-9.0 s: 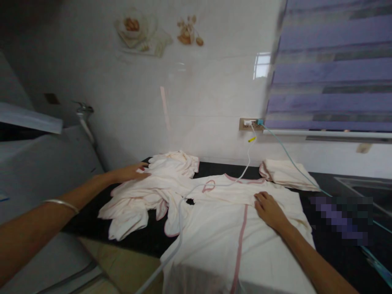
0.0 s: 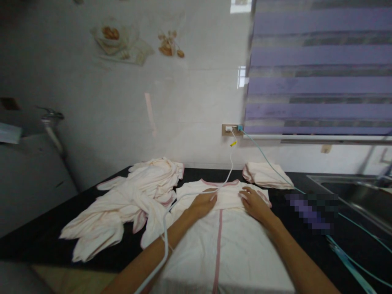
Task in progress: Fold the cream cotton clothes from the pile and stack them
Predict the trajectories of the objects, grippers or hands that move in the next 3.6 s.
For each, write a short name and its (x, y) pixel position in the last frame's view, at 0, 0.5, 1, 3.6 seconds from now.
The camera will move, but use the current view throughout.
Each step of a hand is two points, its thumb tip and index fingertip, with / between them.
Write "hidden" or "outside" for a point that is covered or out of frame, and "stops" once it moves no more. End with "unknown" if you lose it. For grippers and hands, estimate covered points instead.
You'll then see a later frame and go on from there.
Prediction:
cream cotton garment with pink trim: (222, 233) (222, 234) (222, 236) (229, 251)
right hand: (245, 200)/(240, 195) (246, 215)/(255, 199) (248, 200)/(249, 190) unknown

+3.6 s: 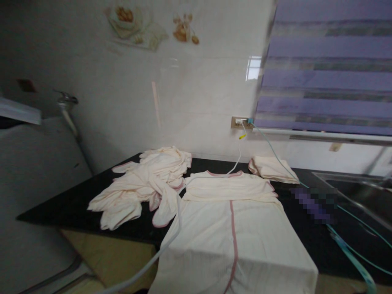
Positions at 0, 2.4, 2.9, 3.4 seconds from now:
cream cotton garment with pink trim: (233, 233) (228, 215) stops

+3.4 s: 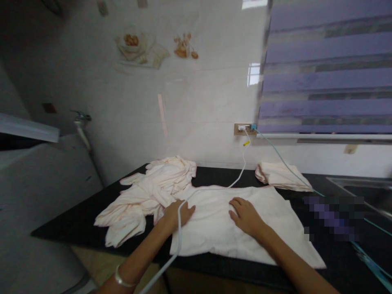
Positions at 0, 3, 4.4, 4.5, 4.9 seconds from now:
cream cotton garment with pink trim: (236, 225) (250, 225) (255, 223) (255, 224) (261, 225)
left hand: (193, 206)/(185, 212) (277, 282)/(260, 249) (279, 261)/(270, 232) (279, 267)/(270, 235) (288, 288)/(273, 240)
right hand: (231, 212)/(228, 205) (255, 221)/(249, 196) (246, 200)/(242, 191) (245, 205)/(241, 198) (256, 201)/(252, 195)

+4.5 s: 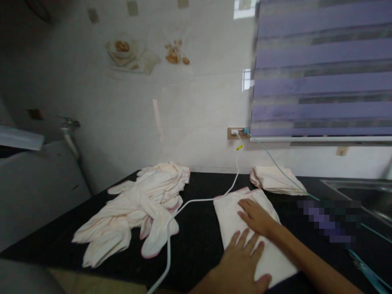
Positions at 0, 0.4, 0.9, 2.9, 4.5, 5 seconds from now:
cream cotton garment with pink trim: (252, 233) (259, 235) (259, 240) (245, 280) (268, 182) (276, 180)
left hand: (275, 286)/(267, 247) outside/(269, 253) (237, 229)/(245, 225) (216, 225)/(216, 230) (255, 162)/(256, 162) (260, 160)/(257, 161)
right hand: (241, 214)/(237, 206) (252, 209)/(248, 202) outside/(246, 248) (261, 237)/(255, 229) (282, 164)/(283, 165) (281, 164)/(285, 158)

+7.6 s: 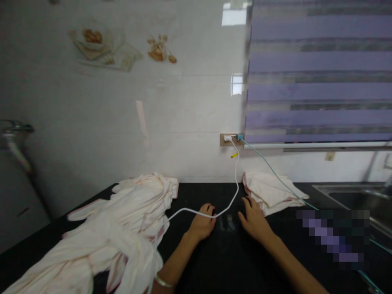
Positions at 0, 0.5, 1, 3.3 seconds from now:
cream long-sleeved cotton garment: (107, 249) (107, 249) (107, 249) (167, 263)
left hand: (215, 217)/(217, 212) (220, 220)/(217, 213) (222, 223)/(217, 213) (251, 241)/(240, 258)
right hand: (241, 213)/(243, 200) (240, 222)/(241, 211) (240, 222)/(242, 212) (243, 211)/(252, 229)

